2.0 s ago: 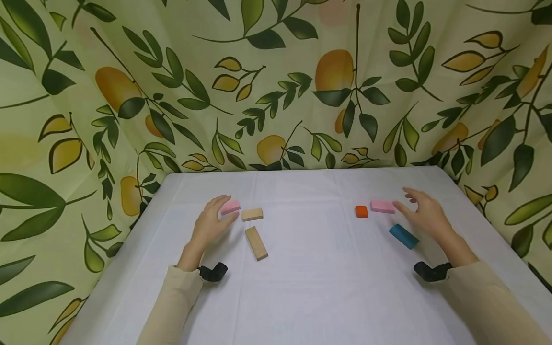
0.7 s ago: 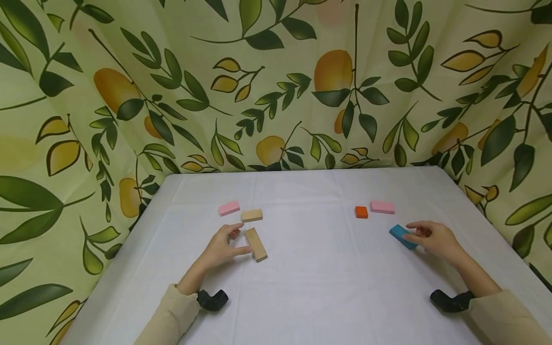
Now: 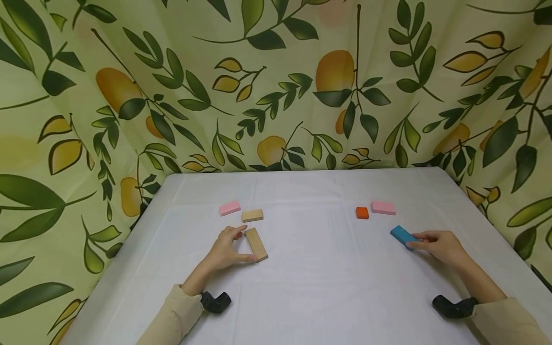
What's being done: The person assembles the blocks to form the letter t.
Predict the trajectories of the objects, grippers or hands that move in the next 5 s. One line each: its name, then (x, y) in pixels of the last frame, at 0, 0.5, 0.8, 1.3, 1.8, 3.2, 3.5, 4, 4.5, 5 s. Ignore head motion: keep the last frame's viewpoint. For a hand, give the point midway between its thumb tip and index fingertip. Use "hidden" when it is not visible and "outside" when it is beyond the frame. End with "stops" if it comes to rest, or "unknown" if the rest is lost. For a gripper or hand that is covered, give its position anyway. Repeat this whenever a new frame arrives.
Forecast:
long wooden block: (256, 244) (257, 244) (257, 244) (257, 244) (260, 242) (276, 234) (280, 233) (289, 229) (296, 228) (301, 228)
left hand: (253, 244) (254, 247) (254, 247) (255, 248) (258, 245) (275, 237) (280, 236) (289, 232) (296, 230) (301, 229)

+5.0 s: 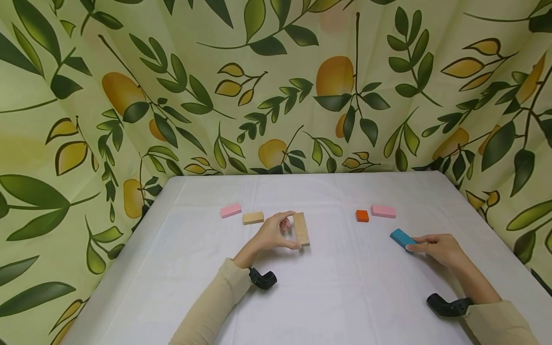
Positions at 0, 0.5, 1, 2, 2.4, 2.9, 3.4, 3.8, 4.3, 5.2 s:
long wooden block: (301, 230) (306, 231) (311, 232) stops
left hand: (302, 231) (306, 233) (311, 234) (312, 236) (312, 236) (311, 235) (310, 236) (310, 243) (314, 250) (315, 252)

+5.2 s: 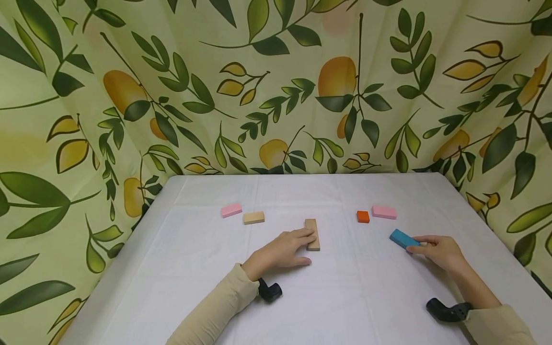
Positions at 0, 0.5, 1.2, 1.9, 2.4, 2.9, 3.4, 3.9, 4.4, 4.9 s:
blue block: (404, 241) (399, 236) (386, 233) (372, 234) (366, 231) (358, 230) (351, 226) (345, 223) (342, 220) (337, 218)
right hand: (418, 244) (412, 240) (398, 237) (383, 237) (377, 235) (368, 233) (362, 230) (355, 226) (351, 222) (346, 219)

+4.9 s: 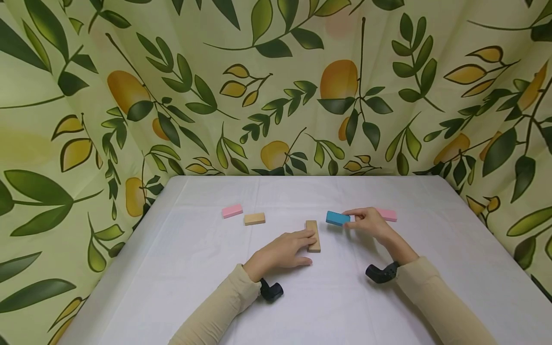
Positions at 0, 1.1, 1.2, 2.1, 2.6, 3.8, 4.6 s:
blue block: (338, 219) (327, 215) (326, 215) (321, 216) stops
right hand: (347, 221) (336, 216) (335, 216) (329, 216) stops

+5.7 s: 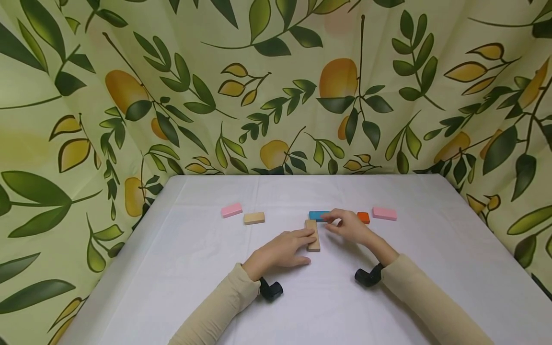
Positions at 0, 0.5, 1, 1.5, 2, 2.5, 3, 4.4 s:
right hand: (327, 224) (325, 233) (320, 235) stops

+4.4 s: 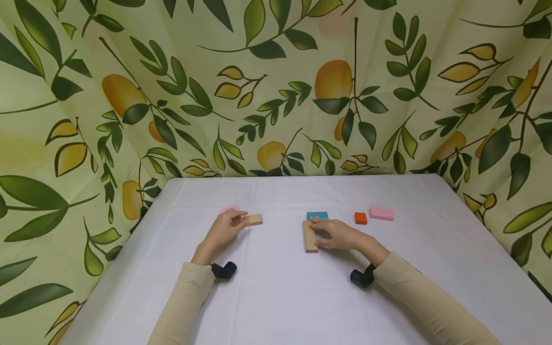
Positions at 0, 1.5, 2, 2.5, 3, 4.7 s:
short wooden block: (252, 219) (252, 220) (253, 220) (254, 219) (257, 215) (273, 213)
left hand: (250, 220) (247, 223) (248, 223) (249, 222) (253, 218) (270, 215)

